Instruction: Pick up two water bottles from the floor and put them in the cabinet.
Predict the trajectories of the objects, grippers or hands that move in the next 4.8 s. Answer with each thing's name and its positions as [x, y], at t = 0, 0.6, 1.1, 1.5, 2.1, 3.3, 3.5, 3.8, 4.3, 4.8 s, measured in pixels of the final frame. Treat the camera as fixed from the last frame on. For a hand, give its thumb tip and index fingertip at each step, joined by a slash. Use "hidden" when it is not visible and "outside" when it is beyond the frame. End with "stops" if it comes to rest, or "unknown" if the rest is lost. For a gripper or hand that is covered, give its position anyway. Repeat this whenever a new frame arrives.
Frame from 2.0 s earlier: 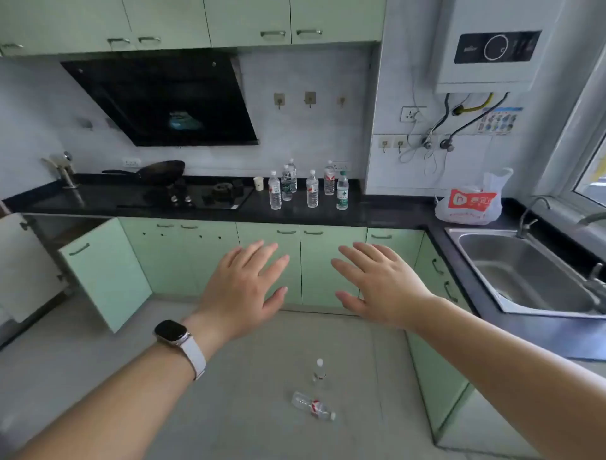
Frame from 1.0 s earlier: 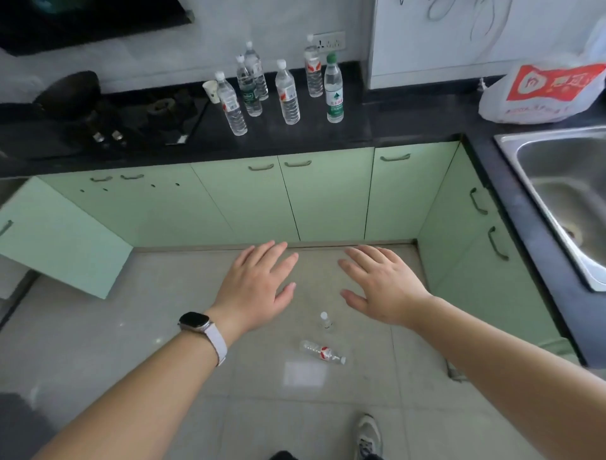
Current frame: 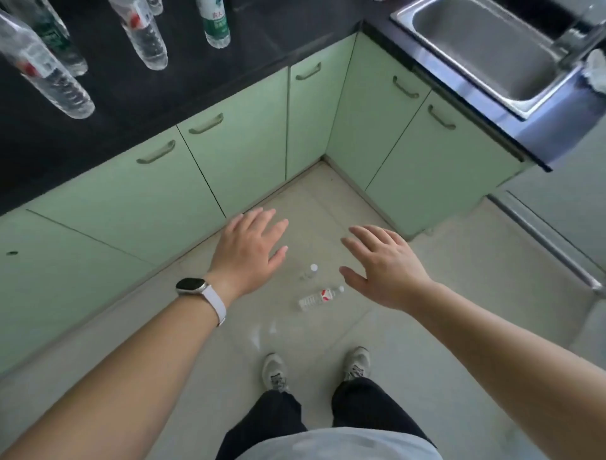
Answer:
clear water bottle with red and white label: [309, 273] [309, 273] [309, 273] [311, 272] [311, 270] [261, 246] [225, 246] [161, 238] [79, 200] outside
clear water bottle with red and white label: [321, 298] [321, 298] [321, 298] [322, 299] [322, 293] [308, 249] [288, 243] [244, 228] [156, 157] outside
left hand: [281, 249]/[275, 230] [321, 282]/[318, 271] [310, 289]/[306, 275] [317, 281]/[308, 267] [319, 275]/[308, 265] [277, 255]/[255, 233] [245, 254]/[214, 232] [184, 241]/[144, 217] [112, 195]/[49, 174] outside
right hand: [344, 270]/[349, 241] [345, 300]/[349, 285] [328, 301]/[336, 294] [323, 295]/[333, 298] [318, 287]/[333, 282] [296, 259]/[313, 220] [273, 254]/[292, 206] [228, 242]/[246, 179] [136, 174]/[131, 103] outside

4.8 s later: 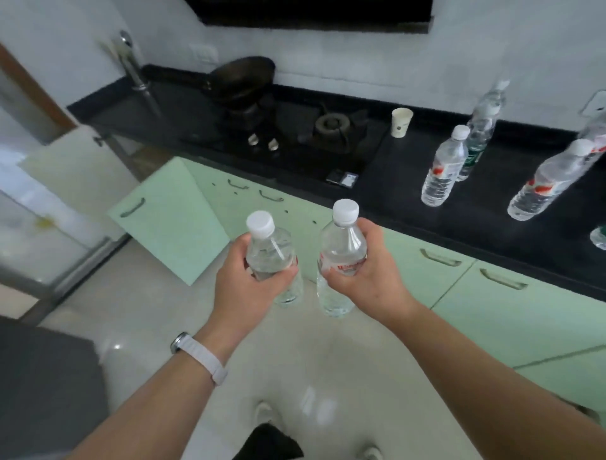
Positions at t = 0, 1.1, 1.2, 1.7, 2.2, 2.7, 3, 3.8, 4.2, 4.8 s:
clear water bottle with red and white label: [274, 260] outside outside outside outside outside outside [33, 116] [58, 129] [107, 167]
clear water bottle with red and white label: [341, 259] [77, 199] [75, 195] [43, 154] [16, 154] outside outside [61, 117] [79, 135] [128, 174]
left hand: [297, 268]/[272, 240] [34, 231]/outside [32, 226]/outside [20, 180]/outside outside outside outside [45, 121]/[39, 114] [66, 136]/[63, 128] [115, 174]/[112, 165]
right hand: [322, 269]/[345, 223] [65, 212]/[51, 175] [64, 208]/[49, 171] [26, 160]/[25, 132] outside outside outside [51, 119]/[58, 102] [71, 136]/[86, 125] [122, 176]/[130, 166]

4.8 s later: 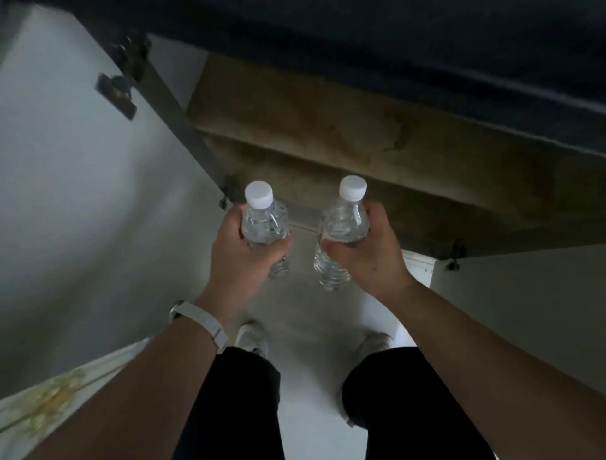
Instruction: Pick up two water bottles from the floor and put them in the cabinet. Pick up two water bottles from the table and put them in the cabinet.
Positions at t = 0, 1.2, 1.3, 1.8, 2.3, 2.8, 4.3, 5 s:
clear water bottle with red and white label: [266, 230] [291, 179] [295, 170] [310, 117] [313, 100] [315, 84] [330, 70] hidden
clear water bottle with red and white label: [341, 234] [337, 179] [344, 168] [378, 120] [381, 107] [384, 96] [408, 61] hidden
left hand: [291, 242]/[268, 208] [302, 174]/[285, 140] [306, 162]/[288, 129] [330, 108]/[308, 67] [327, 114]/[305, 76] [325, 123]/[303, 87] [330, 139]/[330, 102] [265, 258]/[257, 215]
right hand: [322, 246]/[347, 207] [326, 183]/[347, 143] [333, 172]/[358, 129] [362, 114]/[401, 68] [351, 125]/[387, 93] [348, 128]/[377, 103] [376, 131]/[393, 101] [350, 258]/[361, 211]

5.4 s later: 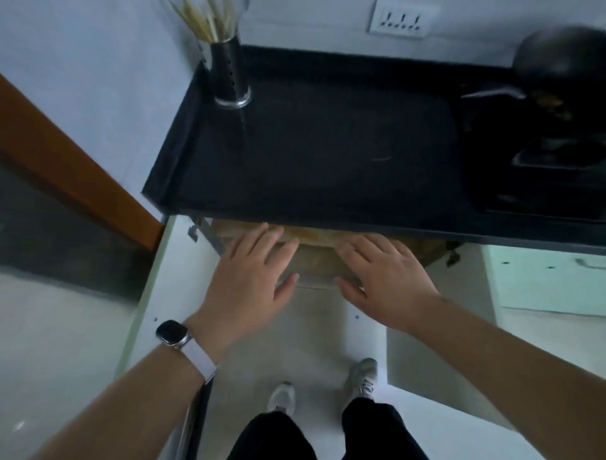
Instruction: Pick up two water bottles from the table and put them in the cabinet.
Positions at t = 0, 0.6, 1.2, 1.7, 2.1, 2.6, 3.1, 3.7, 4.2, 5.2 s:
left hand: [292, 272]/[288, 242] [506, 317]/[516, 276] outside outside unknown
right hand: [341, 280]/[343, 252] outside outside unknown

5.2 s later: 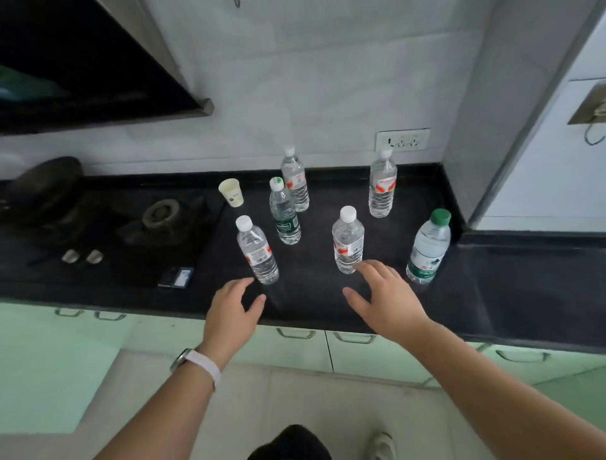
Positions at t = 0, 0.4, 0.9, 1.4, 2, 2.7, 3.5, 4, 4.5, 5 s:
clear water bottle with red and white label: [257, 250] [257, 250] [258, 243] [258, 234] [247, 256] [116, 398] outside outside outside outside
clear water bottle with red and white label: [347, 241] [347, 241] [350, 241] [348, 237] [312, 224] [195, 303] outside outside outside outside
left hand: [261, 296]/[251, 279] [263, 278]/[240, 260] [277, 247]/[251, 234] [274, 244]/[256, 226] [265, 252]/[240, 245] [140, 381]/[99, 389] outside outside outside outside
right hand: [347, 291]/[355, 267] [339, 268]/[357, 246] [329, 244]/[354, 229] [328, 238]/[352, 224] [300, 228]/[313, 209] [183, 320]/[182, 289] outside outside outside outside

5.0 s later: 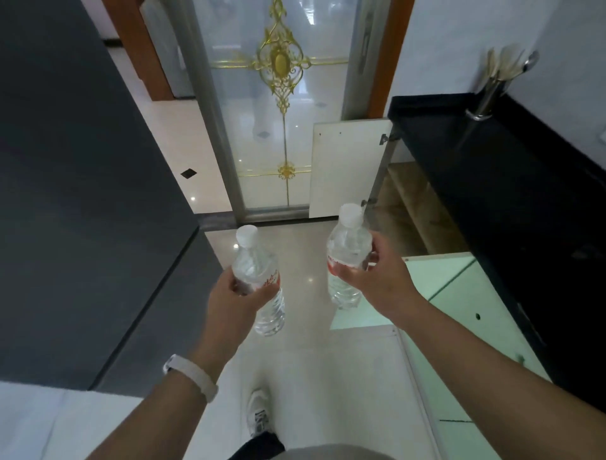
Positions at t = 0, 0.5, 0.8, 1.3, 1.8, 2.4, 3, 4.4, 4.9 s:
clear water bottle with red and white label: [259, 282] [227, 204] [245, 176] [300, 118] [344, 110] [358, 118] [365, 148] [390, 169] [411, 163]
clear water bottle with red and white label: [347, 256] [303, 194] [308, 169] [346, 121] [382, 124] [379, 120] [384, 158] [404, 182] [424, 183]
left hand: [276, 287]/[259, 270] [240, 210]/[231, 192] [255, 182]/[247, 166] [307, 127]/[303, 112] [349, 115]/[348, 110] [358, 122]/[362, 117] [367, 151]/[367, 151] [392, 173]/[396, 165] [412, 167]/[416, 160]
right hand: [329, 263]/[350, 238] [288, 198]/[309, 179] [294, 169]/[314, 157] [336, 117]/[350, 118] [373, 121]/[390, 120] [370, 118]/[386, 120] [377, 156]/[390, 159] [399, 183]/[410, 180] [419, 179]/[435, 177]

